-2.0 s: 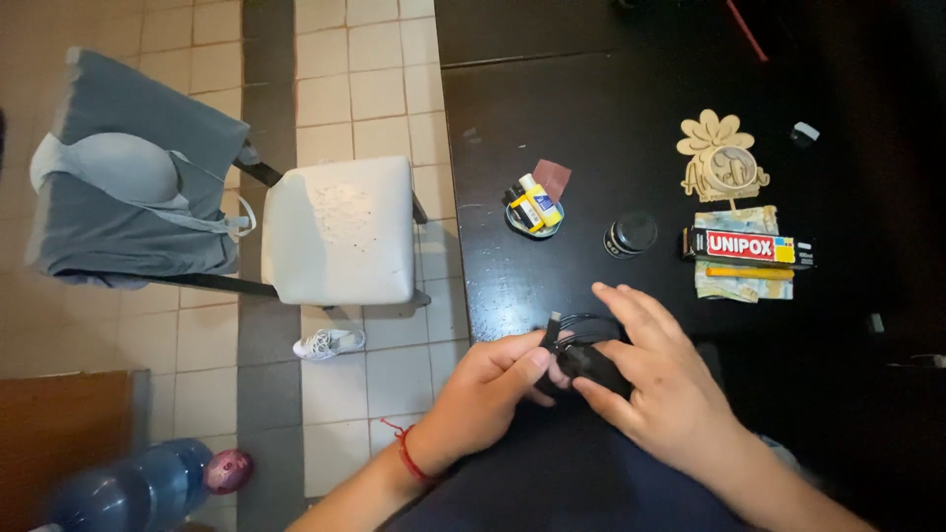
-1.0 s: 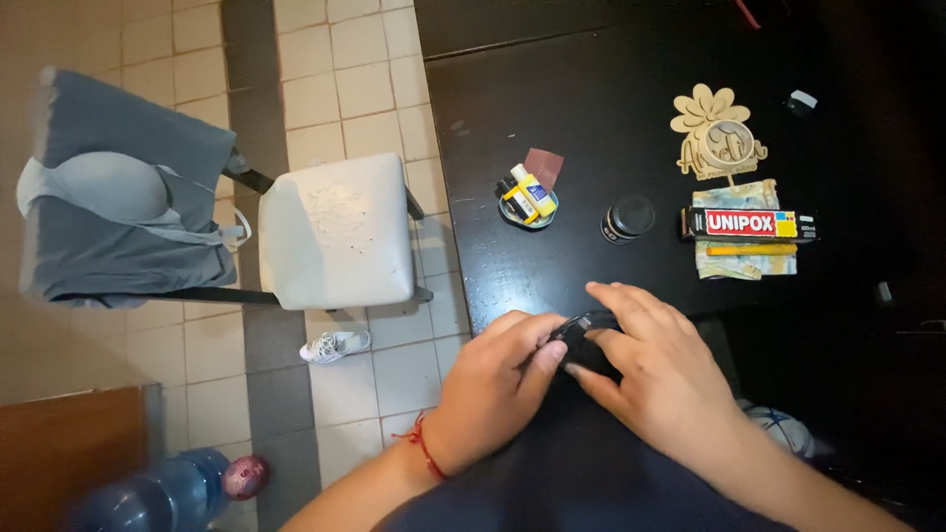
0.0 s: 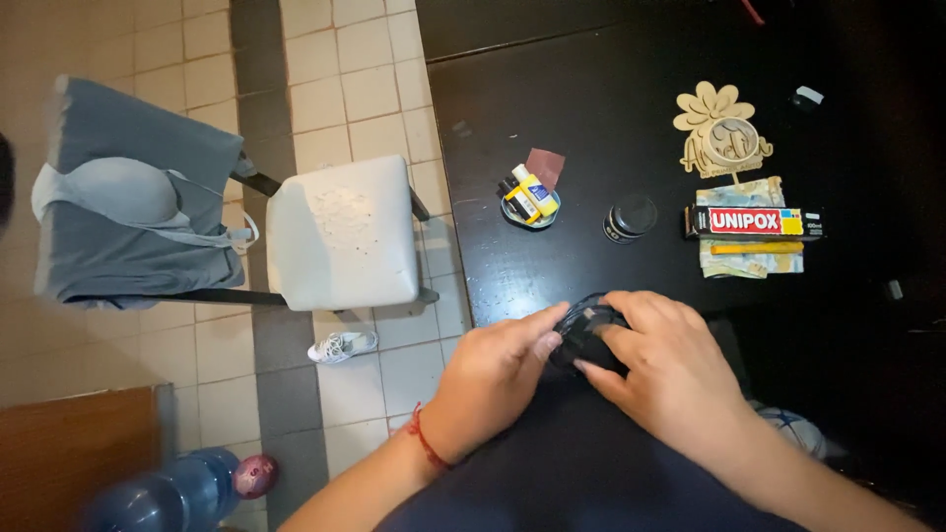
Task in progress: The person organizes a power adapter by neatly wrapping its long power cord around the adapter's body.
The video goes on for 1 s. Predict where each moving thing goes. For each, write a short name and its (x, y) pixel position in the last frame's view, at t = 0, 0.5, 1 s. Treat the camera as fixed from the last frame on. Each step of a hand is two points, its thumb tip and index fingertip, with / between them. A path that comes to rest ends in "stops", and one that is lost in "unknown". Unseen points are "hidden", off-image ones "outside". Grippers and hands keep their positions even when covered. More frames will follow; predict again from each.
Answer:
left hand: (550, 343)/(564, 306) (592, 373)/(581, 284) (578, 344)/(584, 290)
right hand: (586, 371)/(598, 333) (582, 350)/(584, 338) (600, 349)/(645, 305)

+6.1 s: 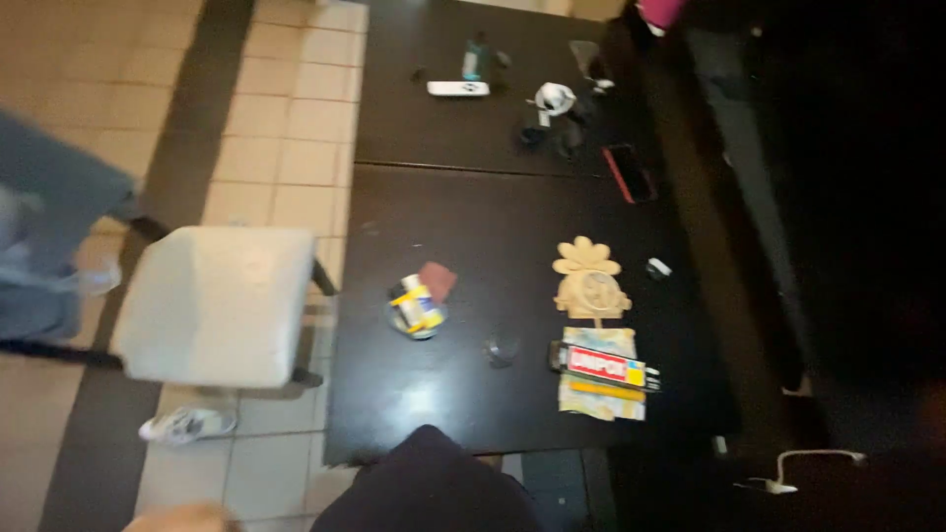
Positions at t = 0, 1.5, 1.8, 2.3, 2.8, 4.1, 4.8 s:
Unipox glue box: (603, 366) (600, 370) (600, 368) (687, 337) (694, 335) (702, 324) (702, 324)
round black jar: (500, 349) (528, 334) (528, 335) (547, 308) (573, 308) (621, 325) (694, 316)
small black and white plug: (658, 269) (658, 269) (658, 269) (658, 269) (658, 269) (670, 216) (669, 220)
right hand: (694, 402)/(692, 360) (631, 395)/(626, 352) (629, 389)/(626, 352) (693, 370)/(714, 342) (689, 363)/(719, 344) (670, 213)/(688, 192) (662, 336)/(691, 302)

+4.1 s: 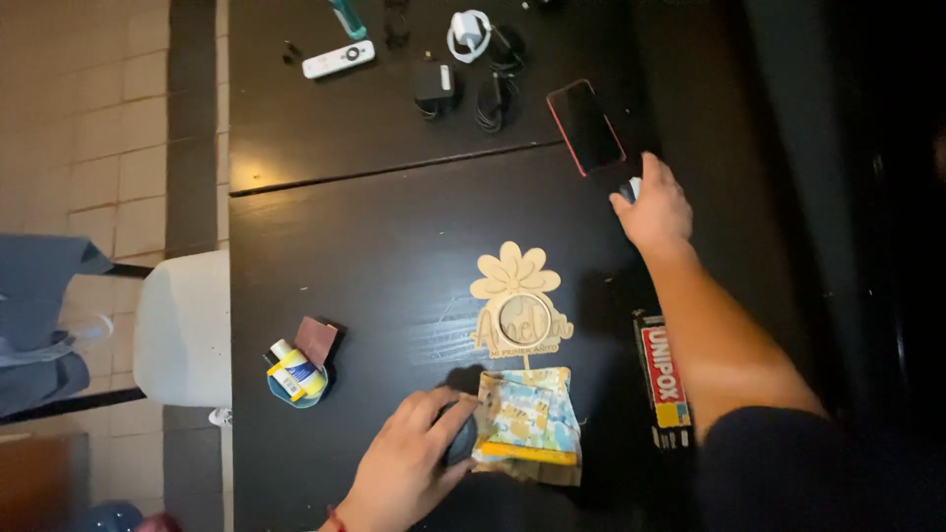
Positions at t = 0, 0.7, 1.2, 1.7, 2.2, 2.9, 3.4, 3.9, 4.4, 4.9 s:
round black jar: (458, 436) (588, 394) (549, 270) (429, 257) (433, 254) stops
yellow bottle with black cap: (284, 377) (284, 377) (284, 377) (284, 377) (286, 383) (267, 389) (286, 295) (350, 278) stops
yellow bottle with white cap: (299, 368) (299, 368) (299, 368) (299, 368) (299, 368) (295, 374) (362, 255) (391, 257) (400, 260) (400, 259)
reddish-brown sandpaper: (315, 341) (315, 341) (315, 341) (315, 341) (315, 341) (315, 341) (315, 341) (315, 341) (315, 341) (308, 361)
left hand: (476, 470)/(474, 404) (584, 465)/(586, 392) (413, 473)/(419, 454) (284, 431)/(263, 419) (268, 360)/(268, 357) (252, 385)/(258, 374) (283, 305)/(278, 283) (347, 286)/(347, 267) (308, 311)/(297, 272) (273, 381)/(274, 374)
right hand: (612, 201)/(642, 160) (560, 414)/(606, 361) (526, 305)/(554, 247) (414, 290)/(425, 236) (363, 308)/(363, 243) (269, 367)/(294, 352) (357, 256)/(368, 245) (387, 258)/(396, 246) (394, 260)/(401, 249) (333, 336)/(359, 324)

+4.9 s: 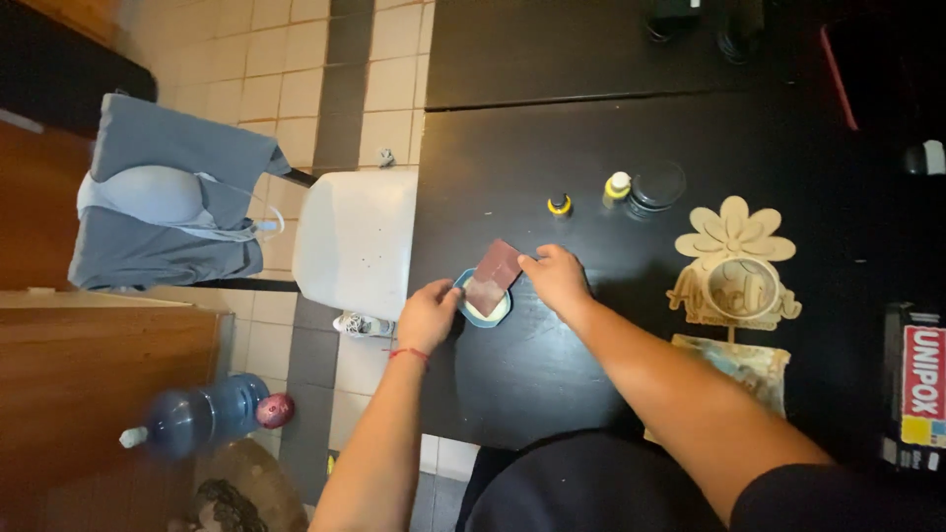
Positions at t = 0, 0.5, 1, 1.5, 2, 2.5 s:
Unipox glue box: (919, 384) (919, 384) (919, 384) (919, 384) (934, 372) outside
reddish-brown sandpaper: (494, 276) (571, 266) (849, 183) (795, 167) stops
small blue bowl: (482, 299) (489, 296) (531, 351) (553, 283) (553, 274) (556, 273)
left hand: (457, 288)/(453, 283) (464, 297)/(460, 295) (498, 346)/(500, 343) (521, 298)/(520, 302) (523, 292)/(521, 292) (582, 369)/(588, 368)
right hand: (519, 257)/(537, 252) (603, 248)/(606, 238) (890, 191)/(903, 190) (942, 224)/outside (885, 397)/outside (882, 353)/outside

